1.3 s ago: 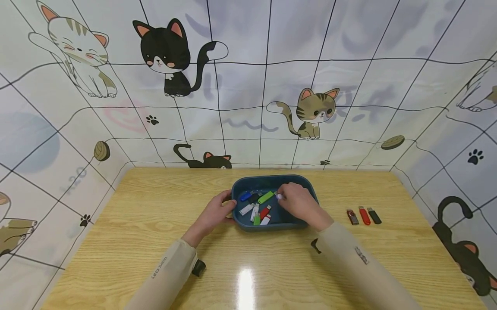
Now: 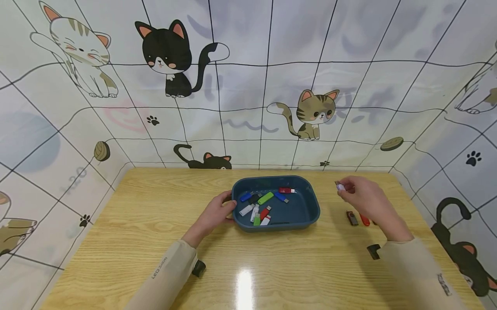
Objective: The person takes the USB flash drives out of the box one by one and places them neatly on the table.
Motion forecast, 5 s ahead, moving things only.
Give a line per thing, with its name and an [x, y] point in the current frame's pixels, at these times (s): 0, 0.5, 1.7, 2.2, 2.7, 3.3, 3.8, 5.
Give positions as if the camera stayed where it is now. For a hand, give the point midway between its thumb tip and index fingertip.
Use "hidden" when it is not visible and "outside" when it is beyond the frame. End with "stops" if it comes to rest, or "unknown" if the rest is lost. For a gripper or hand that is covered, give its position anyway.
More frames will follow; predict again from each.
white USB flash drive: [340, 187] [357, 192] [384, 205] [383, 211] [383, 213] stops
right hand: [341, 191] [359, 195] [389, 206] [387, 210] unknown

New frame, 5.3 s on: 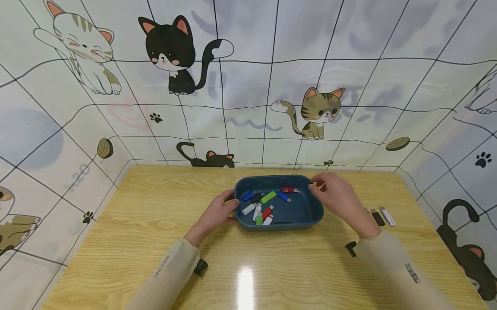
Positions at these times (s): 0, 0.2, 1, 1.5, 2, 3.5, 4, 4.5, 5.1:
blue USB flash drive: [284, 196] [284, 196] [284, 196] [283, 196] [283, 201] [279, 198] [280, 198] [283, 196] [294, 193]
right hand: [314, 185] [308, 187] [292, 191] [290, 198] [284, 203] [284, 201] [284, 201] [286, 198] [296, 195]

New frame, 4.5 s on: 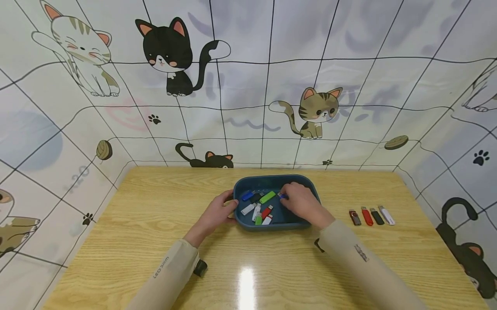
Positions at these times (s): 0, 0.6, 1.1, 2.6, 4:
blue USB flash drive: [282, 196] [293, 193] [305, 191] [375, 198] hidden
right hand: [284, 198] [295, 195] [308, 193] [376, 199] unknown

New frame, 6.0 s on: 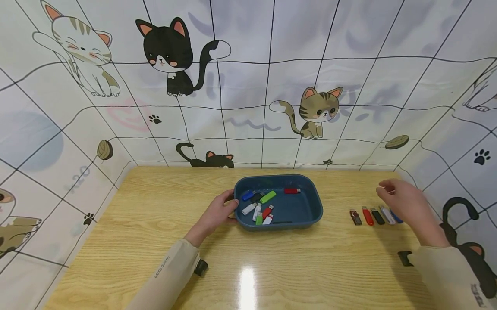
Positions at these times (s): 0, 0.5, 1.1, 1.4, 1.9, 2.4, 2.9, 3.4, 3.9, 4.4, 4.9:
right hand: [384, 187] [362, 181] [337, 180] [322, 183] [300, 190] [289, 196] [285, 196] [285, 199] [294, 197] stops

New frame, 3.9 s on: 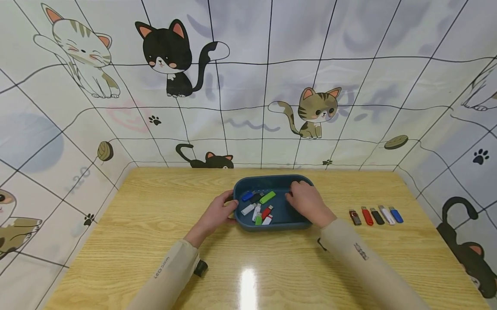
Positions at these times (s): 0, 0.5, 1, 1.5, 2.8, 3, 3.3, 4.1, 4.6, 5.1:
dark red USB flash drive: hidden hidden hidden [289, 189] [333, 196] [343, 202] [353, 210] [362, 231] stops
right hand: [294, 197] [292, 200] [293, 198] [292, 196] [333, 201] [342, 207] [354, 214] [364, 233] [364, 236] [364, 238]

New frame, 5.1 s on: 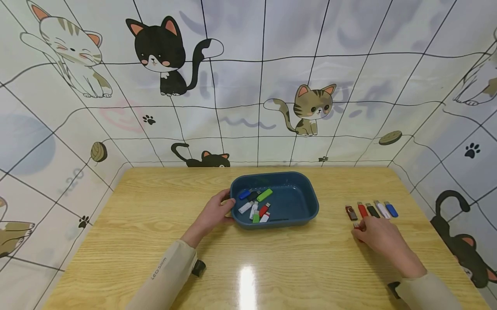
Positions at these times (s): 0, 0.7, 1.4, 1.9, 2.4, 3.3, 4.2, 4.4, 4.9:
right hand: [360, 233] [358, 219] [313, 201] [290, 201] [277, 203] [264, 213] [270, 209] [274, 207] [276, 205]

